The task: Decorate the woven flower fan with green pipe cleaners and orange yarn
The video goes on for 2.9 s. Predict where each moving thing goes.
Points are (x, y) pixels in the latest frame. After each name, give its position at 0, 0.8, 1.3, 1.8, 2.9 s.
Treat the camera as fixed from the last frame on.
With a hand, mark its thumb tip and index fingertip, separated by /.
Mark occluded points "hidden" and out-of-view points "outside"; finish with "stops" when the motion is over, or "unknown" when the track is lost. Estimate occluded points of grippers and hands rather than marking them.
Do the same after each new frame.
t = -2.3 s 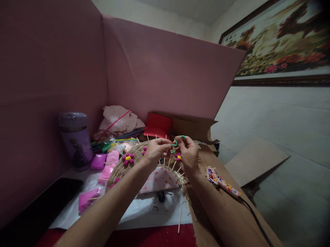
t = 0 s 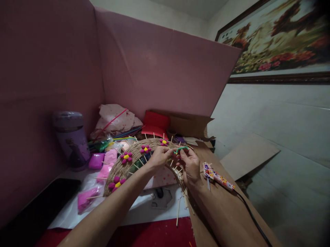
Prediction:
short green strand: (180, 149) (179, 151) (154, 124) (150, 120) hidden
left hand: (179, 149)/(175, 157) (186, 150)/(184, 155) (158, 118)/(159, 121) (158, 119)/(158, 114) (154, 106)/(152, 104)
right hand: (180, 149)/(179, 148) (182, 154)/(178, 153) (173, 162)/(168, 156) (168, 173)/(160, 165) (158, 187)/(147, 183)

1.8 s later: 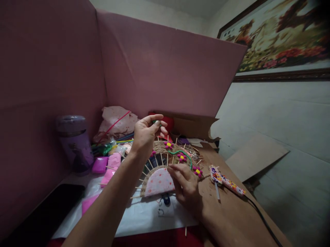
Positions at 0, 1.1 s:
left hand: (164, 122)/(164, 117) (161, 109)/(158, 106)
right hand: (175, 178)/(167, 170) (165, 195)/(154, 190)

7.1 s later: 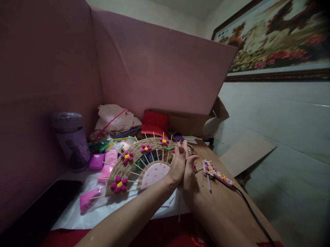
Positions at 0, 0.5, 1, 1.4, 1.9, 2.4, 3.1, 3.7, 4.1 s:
short green strand: hidden hidden (174, 156) (185, 158) (181, 146) (180, 147) (178, 149) stops
left hand: (184, 145)/(188, 142) (202, 161)/(204, 162) (179, 144)/(180, 143) (186, 147)/(184, 145) (163, 133)/(171, 140) (183, 143)/(181, 143) (181, 142)/(179, 144) (179, 141)/(178, 145) (174, 137)/(177, 143)
right hand: (189, 155)/(182, 142) (213, 146)/(202, 142) (181, 149)/(178, 149) (177, 152)/(176, 152) (181, 149)/(181, 150) (178, 151)/(177, 150) (176, 153)/(174, 151) stops

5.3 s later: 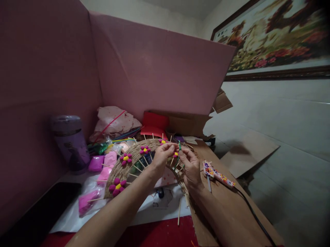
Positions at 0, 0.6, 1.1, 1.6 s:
short green strand: (179, 146) (174, 137) (155, 122) (154, 121)
floral patterned glue gun: (215, 174) (214, 173) (213, 173) (237, 154)
left hand: (178, 145)/(178, 145) (176, 142)/(175, 143) (159, 125)/(157, 126) (157, 124)/(155, 125)
right hand: (180, 151)/(178, 150) (196, 145)/(192, 140) (220, 181)/(212, 168) (227, 161)/(225, 158)

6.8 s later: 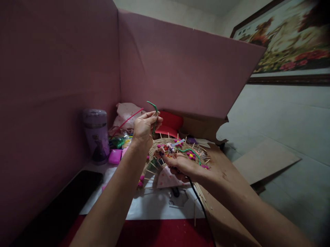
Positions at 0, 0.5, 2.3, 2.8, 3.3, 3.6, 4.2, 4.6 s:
short green strand: (156, 113) (156, 113) (156, 113) (160, 114) (168, 118) (171, 119) (176, 127) (166, 132)
floral patterned glue gun: (163, 148) (165, 150) hidden (210, 152) (229, 175) (228, 181) (230, 177) (230, 177)
left hand: (160, 115)/(159, 113) (160, 115)/(159, 114) (160, 116)/(159, 114) (163, 117)/(163, 115) (171, 120)/(169, 120) (175, 123)/(173, 124) (179, 134)/(177, 138) (167, 137)/(168, 133)

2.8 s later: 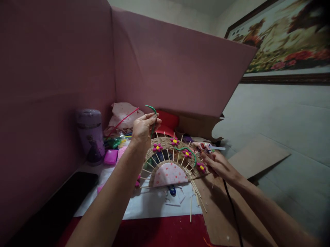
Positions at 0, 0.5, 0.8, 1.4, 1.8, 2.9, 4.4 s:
short green strand: (155, 113) (163, 117) (166, 118) (171, 127) (162, 132) (159, 138) (160, 140)
floral patterned glue gun: (205, 150) (223, 172) (223, 178) (221, 173) stops
left hand: (158, 116)/(158, 115) (166, 120)/(165, 119) (170, 123)/(169, 123) (174, 134)/(172, 137) (163, 137)/(164, 133) (154, 138)/(159, 134) (154, 137)/(157, 133)
right hand: (203, 156)/(209, 165) (224, 178)/(220, 173) (224, 182)/(222, 174) (174, 134)/(167, 131) (167, 134)/(165, 133) (162, 140)/(163, 138) (169, 145)/(163, 142)

